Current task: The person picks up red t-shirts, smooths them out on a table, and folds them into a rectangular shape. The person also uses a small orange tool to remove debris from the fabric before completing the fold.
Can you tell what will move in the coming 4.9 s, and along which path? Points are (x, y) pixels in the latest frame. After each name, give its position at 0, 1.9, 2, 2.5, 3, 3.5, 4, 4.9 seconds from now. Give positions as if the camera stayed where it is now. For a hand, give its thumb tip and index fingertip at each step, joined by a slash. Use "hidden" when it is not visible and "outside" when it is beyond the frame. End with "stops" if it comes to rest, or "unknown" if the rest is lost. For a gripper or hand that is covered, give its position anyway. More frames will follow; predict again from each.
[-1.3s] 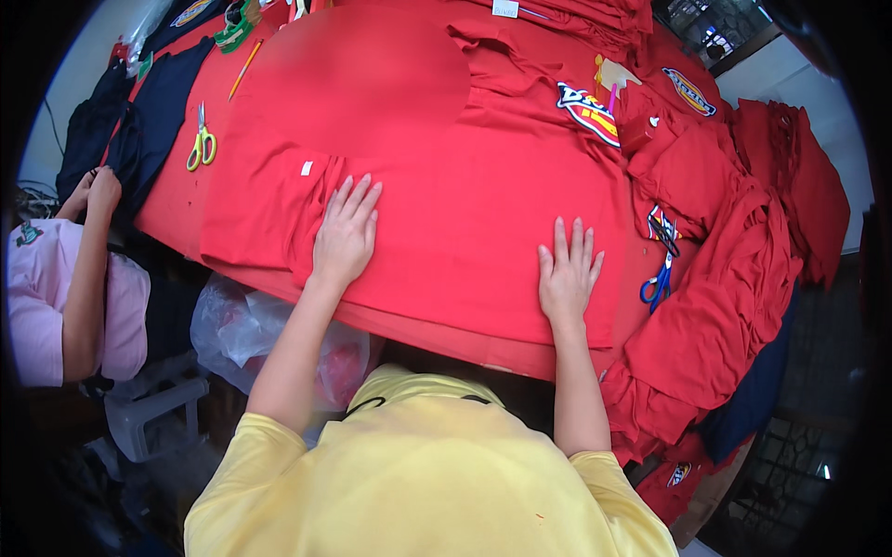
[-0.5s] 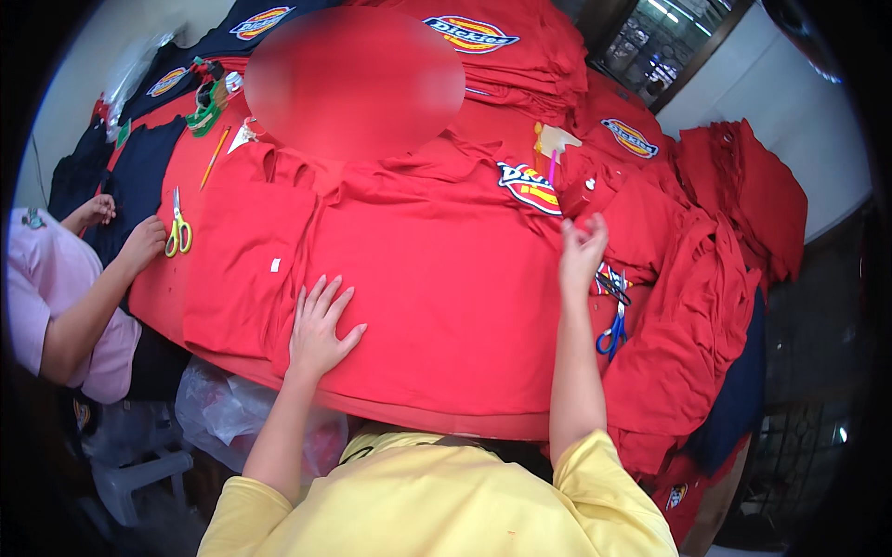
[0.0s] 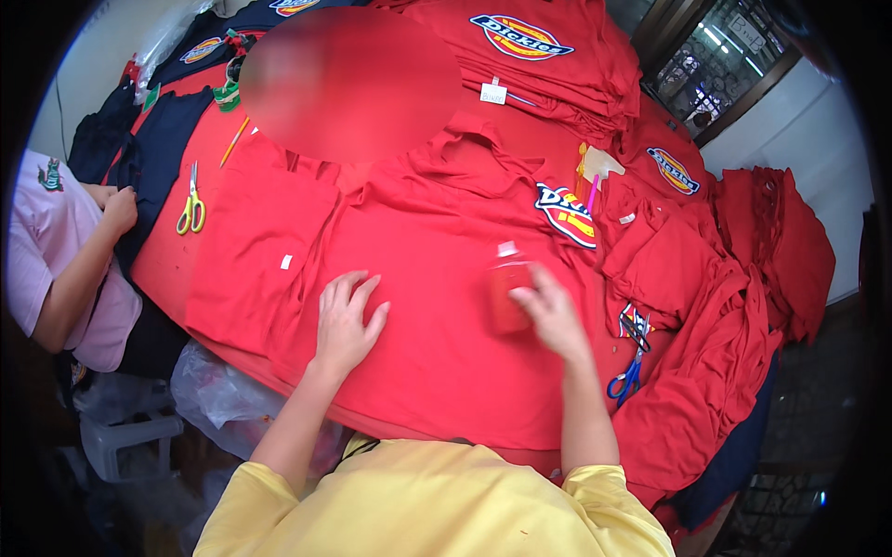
small red bottle with white nozzle: (510, 291) (623, 266) (620, 271) (620, 196) stops
orange toothbrush: (580, 167) (580, 167) (580, 167) (580, 167) (580, 167) (589, 160) (481, 288) (486, 261)
right hand: (520, 283)/(525, 265) (615, 268)/(623, 263) (622, 262)/(634, 264) (607, 199)/(629, 209) (588, 218)/(587, 212) (582, 176)/(584, 172) (497, 287)/(511, 292) (495, 274)/(512, 278)

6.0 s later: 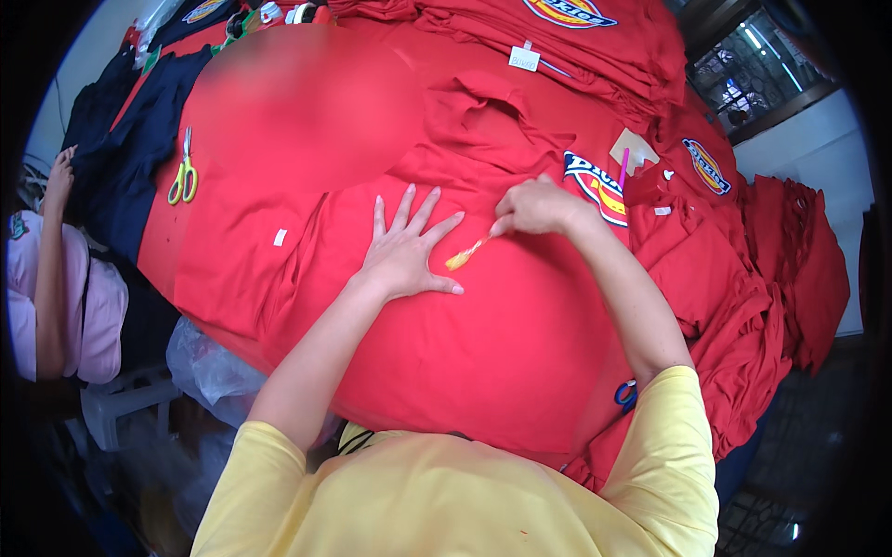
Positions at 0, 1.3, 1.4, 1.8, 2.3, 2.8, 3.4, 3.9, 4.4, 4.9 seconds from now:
orange toothbrush: (482, 242) (474, 255) (499, 224) (475, 254) (513, 211) (444, 260) (436, 285) (432, 283) (433, 284) (435, 267)
right hand: (498, 222)/(510, 219) (497, 241)/(509, 238) (504, 229)/(517, 230) (498, 240)/(511, 239) (534, 214)/(542, 218) (458, 256)/(477, 252) (457, 268)/(475, 265) (457, 267)/(477, 264) (454, 266)/(473, 261) (450, 267)/(468, 265)

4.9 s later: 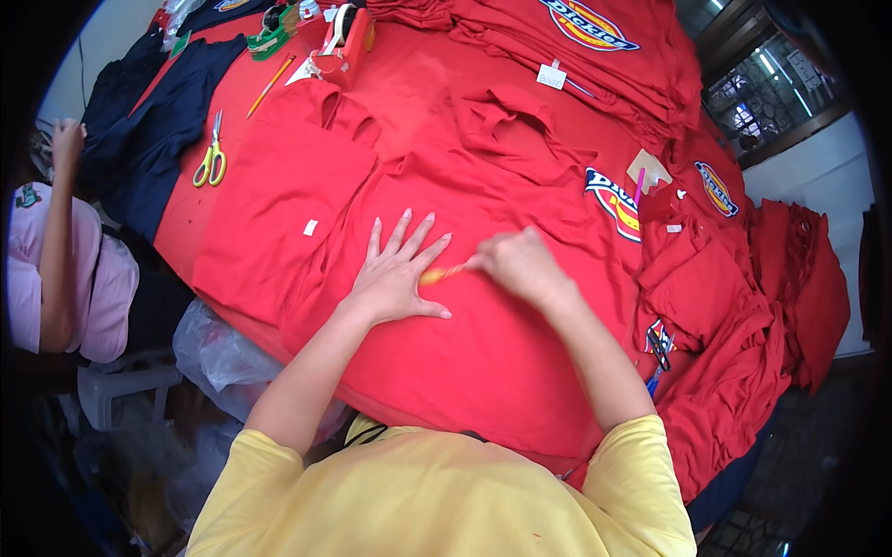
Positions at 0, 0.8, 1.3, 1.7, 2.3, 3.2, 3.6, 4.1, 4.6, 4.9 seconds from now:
red Dickies tank top: (470, 272) (470, 272) (470, 272) (470, 272) (470, 272) (470, 272) (470, 272) (470, 272) (471, 287) (478, 292)
orange toothbrush: (460, 267) (458, 283) (470, 262) (465, 278) (482, 258) (622, 153) stops
right hand: (472, 270)/(488, 269) (466, 280)/(485, 277) (481, 263)/(500, 260) (480, 275)/(495, 274) (492, 254)/(508, 259) (436, 321)/(429, 275) (433, 324)/(419, 282) (525, 256)/(561, 228) (425, 392)/(434, 389) (416, 413)/(427, 411)

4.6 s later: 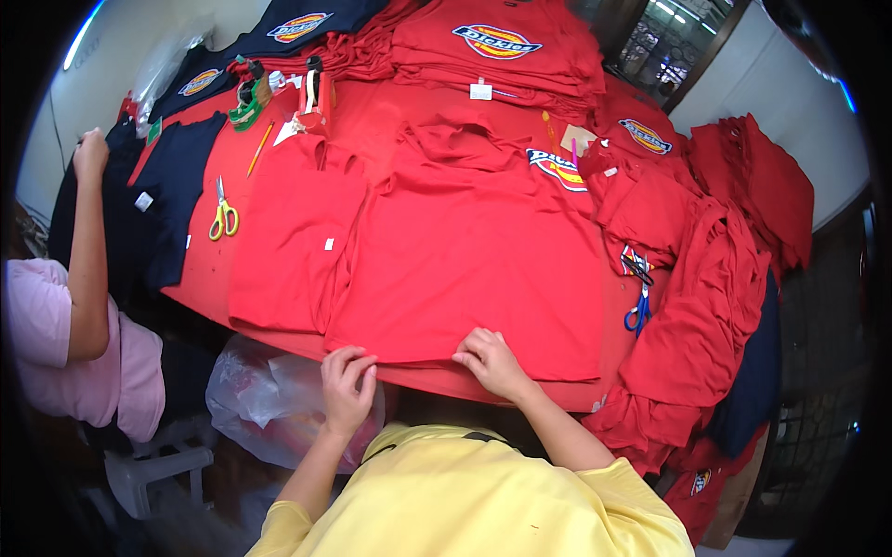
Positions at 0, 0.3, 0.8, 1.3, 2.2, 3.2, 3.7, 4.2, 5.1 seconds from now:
red Dickies tank top: (467, 258) (473, 253) (473, 254) (474, 253) (480, 249) (476, 246) (486, 243) (481, 248) (479, 247)
left hand: (372, 371)/(373, 360) (445, 345)/(451, 336) (430, 284)/(425, 276) (381, 365)/(382, 339) (445, 249)/(468, 256) (476, 244)/(485, 248) (459, 249)/(468, 245) (470, 265)/(469, 274) (454, 234)/(467, 239)
right hand: (455, 356)/(462, 353) (455, 354)/(463, 351) (510, 233)/(495, 241) (496, 232)/(480, 233) (490, 243)/(481, 253) (465, 239)/(474, 248) (452, 258)/(461, 266) (446, 269)/(455, 271) (485, 229)/(477, 236)

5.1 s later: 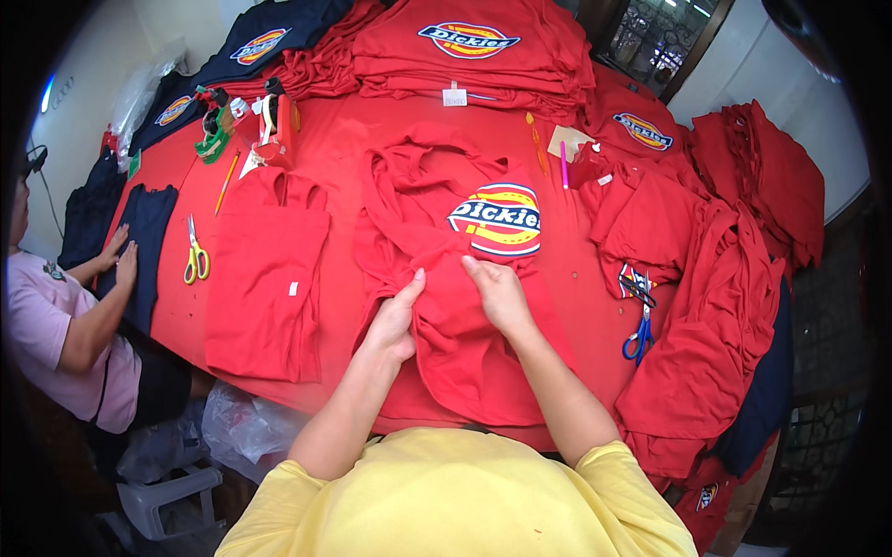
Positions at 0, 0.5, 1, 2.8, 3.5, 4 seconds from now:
left hand: (426, 271)/(443, 273) (412, 296)/(407, 301) (446, 294)/(447, 293) (378, 286)/(404, 274) (402, 327)/(425, 319) (384, 311)/(405, 300)
right hand: (460, 264)/(454, 270) (421, 287)/(437, 297) (409, 303)/(420, 304) (469, 264)/(442, 270) (439, 310)/(424, 335) (448, 287)/(439, 307)

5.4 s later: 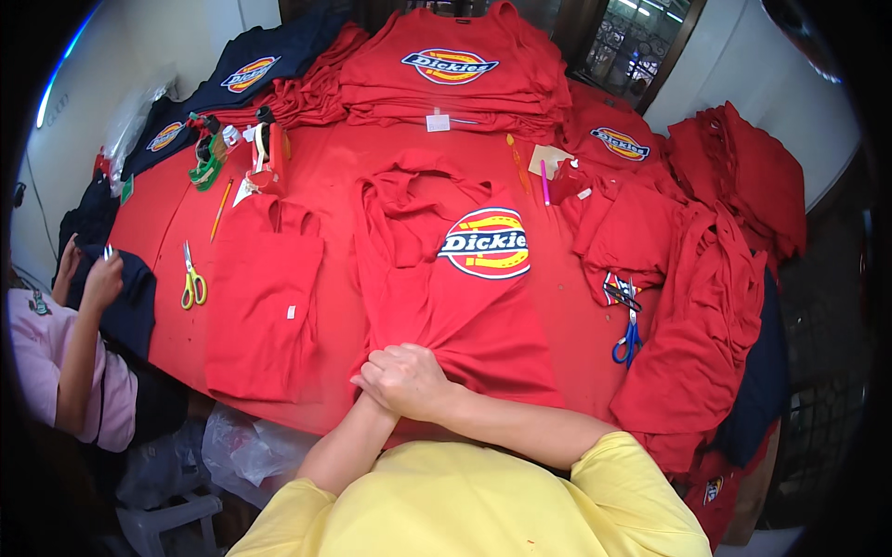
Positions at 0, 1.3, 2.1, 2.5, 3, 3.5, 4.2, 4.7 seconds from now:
red Dickies tank top: (449, 285) (436, 298) (416, 202) (433, 330) (436, 335) (439, 320) (431, 315) (431, 315)
left hand: (423, 322)/(435, 322) (381, 300)/(410, 293) (248, 175)/(288, 150) (345, 413)/(343, 392) (395, 367)/(390, 337) (399, 308)/(401, 284) (422, 266)/(424, 243) (430, 257)/(441, 236)
right hand: (384, 344)/(393, 343) (427, 281)/(447, 287) (619, 241)/(616, 212) (576, 399)/(572, 385) (435, 365)/(439, 328) (462, 296)/(459, 274) (432, 292)/(437, 254) (432, 344)/(421, 307)

